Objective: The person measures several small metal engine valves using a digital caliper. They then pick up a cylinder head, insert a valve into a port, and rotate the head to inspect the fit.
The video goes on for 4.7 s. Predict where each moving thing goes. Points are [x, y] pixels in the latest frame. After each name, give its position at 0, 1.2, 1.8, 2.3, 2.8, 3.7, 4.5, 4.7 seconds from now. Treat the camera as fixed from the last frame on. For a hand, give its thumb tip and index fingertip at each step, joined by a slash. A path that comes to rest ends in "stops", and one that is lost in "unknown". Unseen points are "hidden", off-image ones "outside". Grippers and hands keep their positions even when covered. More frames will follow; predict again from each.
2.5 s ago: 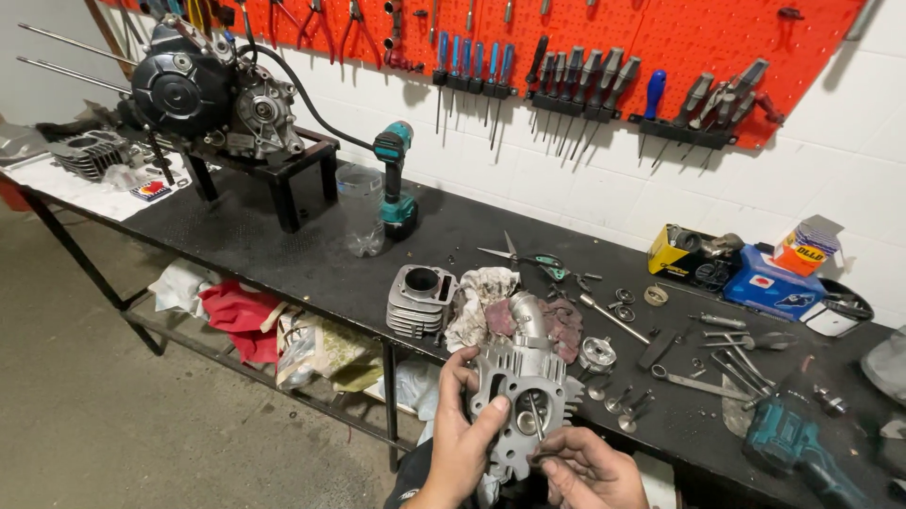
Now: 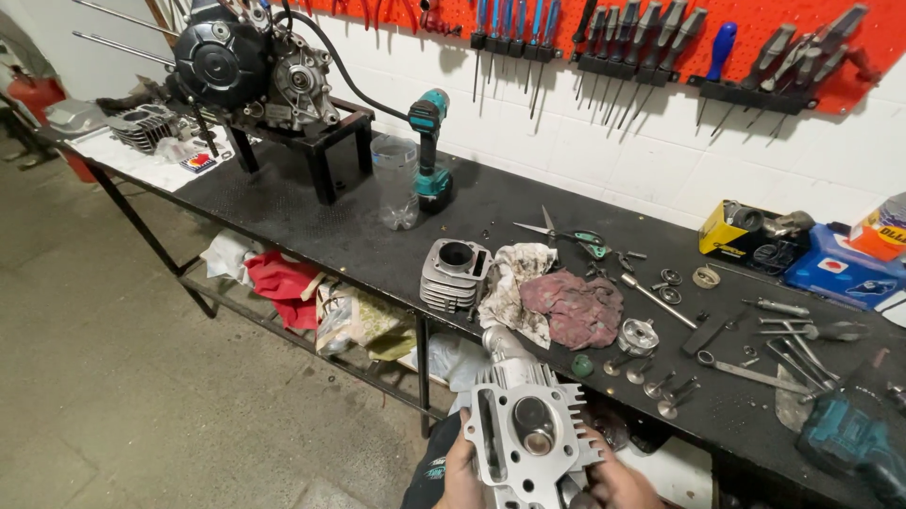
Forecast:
silver cylinder head with intake pipe: [528, 431] [541, 448] [542, 446] [496, 442] [463, 452] [468, 461] stops
small metal engine valve: [531, 414] [550, 422] [553, 423] [517, 441] [485, 456] [488, 469] stops
left hand: [465, 417]/[499, 405] [490, 420]/[536, 417] [492, 425]/[533, 420] [432, 428]/[458, 399] [408, 451]/[435, 408] [406, 448]/[443, 418] [419, 440]/[468, 421] [418, 439]/[460, 407]

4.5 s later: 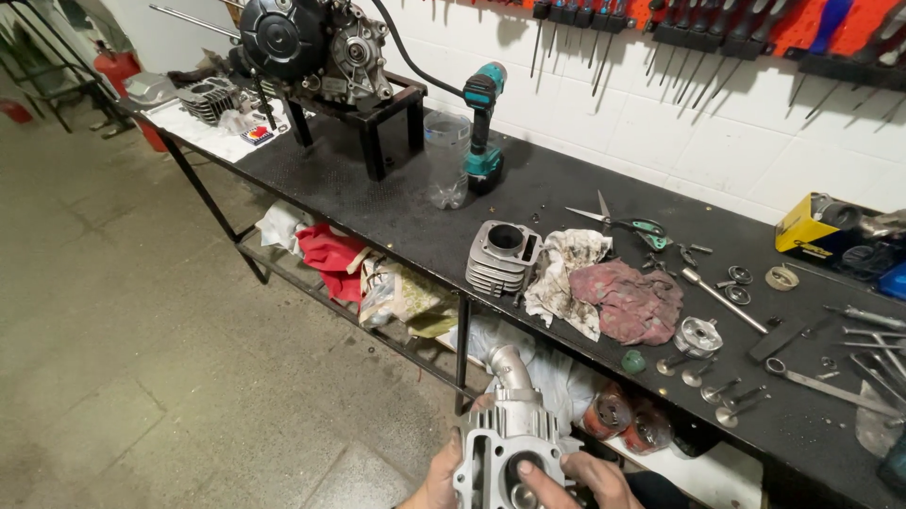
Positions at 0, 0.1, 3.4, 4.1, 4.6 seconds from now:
silver cylinder head with intake pipe: [511, 457] [511, 455] [569, 449] [595, 468] [586, 468]
left hand: [455, 430]/[505, 415] [456, 430]/[498, 401] [568, 493]/[519, 413] [563, 480]/[572, 441] outside/[577, 439]

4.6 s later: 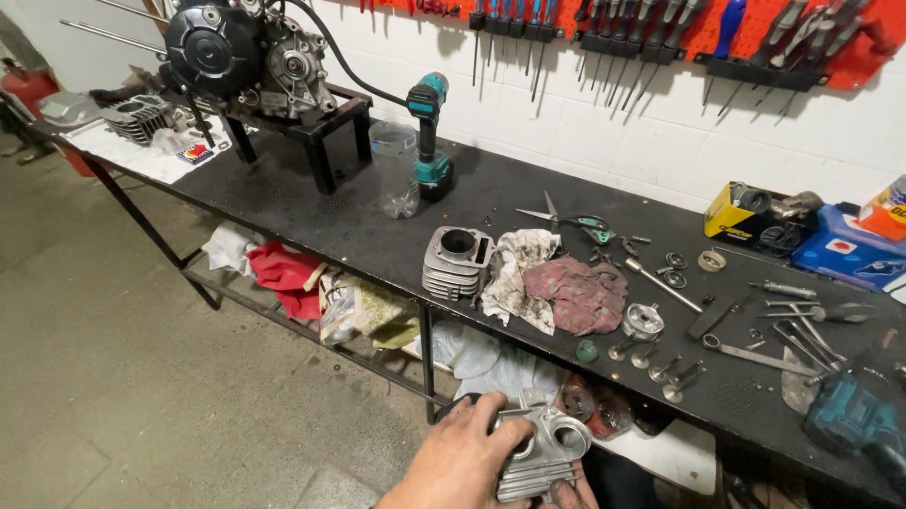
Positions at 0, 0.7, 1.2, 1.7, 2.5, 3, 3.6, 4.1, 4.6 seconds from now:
silver cylinder head with intake pipe: [535, 451] [535, 446] [529, 459] [555, 424] [556, 232] [558, 225] [577, 221] [475, 357] [467, 405]
left hand: [523, 502]/[525, 425] [514, 508]/[509, 416] [494, 463]/[512, 438] [523, 430]/[537, 392] [542, 248]/[543, 235] [531, 238]/[540, 231] [519, 248]/[522, 237] [456, 382]/[428, 327] [419, 404]/[438, 354]

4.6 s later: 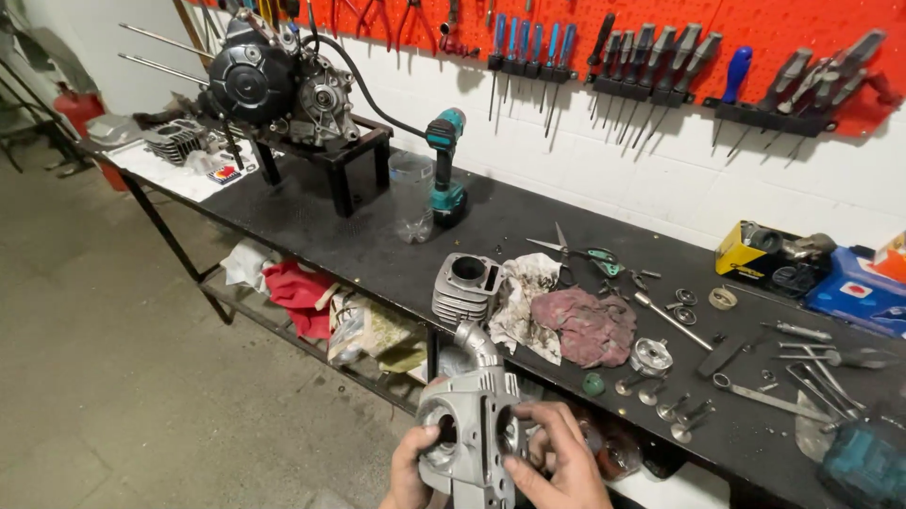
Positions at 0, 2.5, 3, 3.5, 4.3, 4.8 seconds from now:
silver cylinder head with intake pipe: [471, 431] hidden hidden [464, 476] [467, 465] [466, 467]
small metal engine valve: [512, 430] [513, 468] hidden hidden hidden hidden
right hand: [509, 472]/[512, 415] [522, 499]/[532, 465] [580, 397]/[601, 384] [582, 394]/[596, 387] [581, 393]/[589, 384] [582, 394]/[587, 385]

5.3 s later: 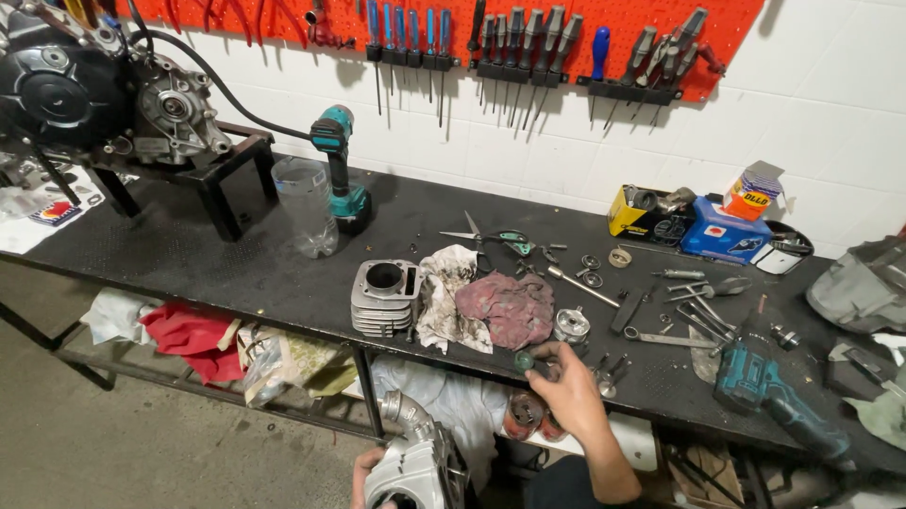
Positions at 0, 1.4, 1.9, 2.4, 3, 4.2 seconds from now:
silver cylinder head with intake pipe: [418, 471] [434, 481] [434, 479] [433, 477] stops
small metal engine valve: [545, 368] [493, 456] stops
left hand: [395, 502]/[385, 454] outside/[398, 446] outside/[398, 445] [417, 507]/[399, 441] stops
right hand: [531, 378]/[546, 358] [496, 482]/[506, 447] [499, 481]/[506, 448] [499, 477]/[501, 450] [504, 470]/[511, 437] [499, 476]/[505, 444]

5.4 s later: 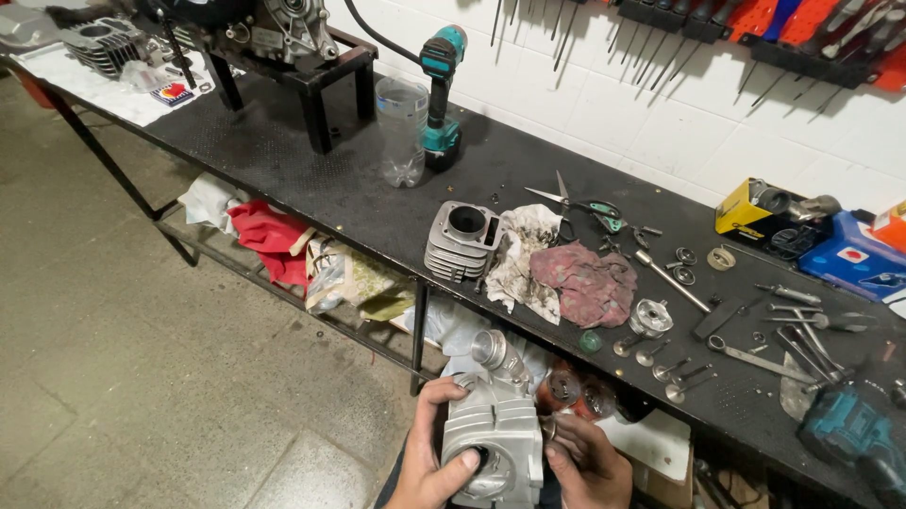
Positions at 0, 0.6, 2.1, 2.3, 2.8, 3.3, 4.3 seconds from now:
left hand: [472, 458]/[462, 392] [474, 457]/[464, 392] [474, 451]/[465, 390] [473, 453]/[464, 391] [477, 455]/[467, 393] [468, 446]/[461, 387] [459, 445]/[471, 398]
right hand: [549, 449]/[563, 419] [552, 451]/[565, 426] [548, 447]/[565, 419] [553, 448]/[570, 415] [553, 450]/[556, 409] [546, 451]/[562, 414] [542, 477]/[564, 413]

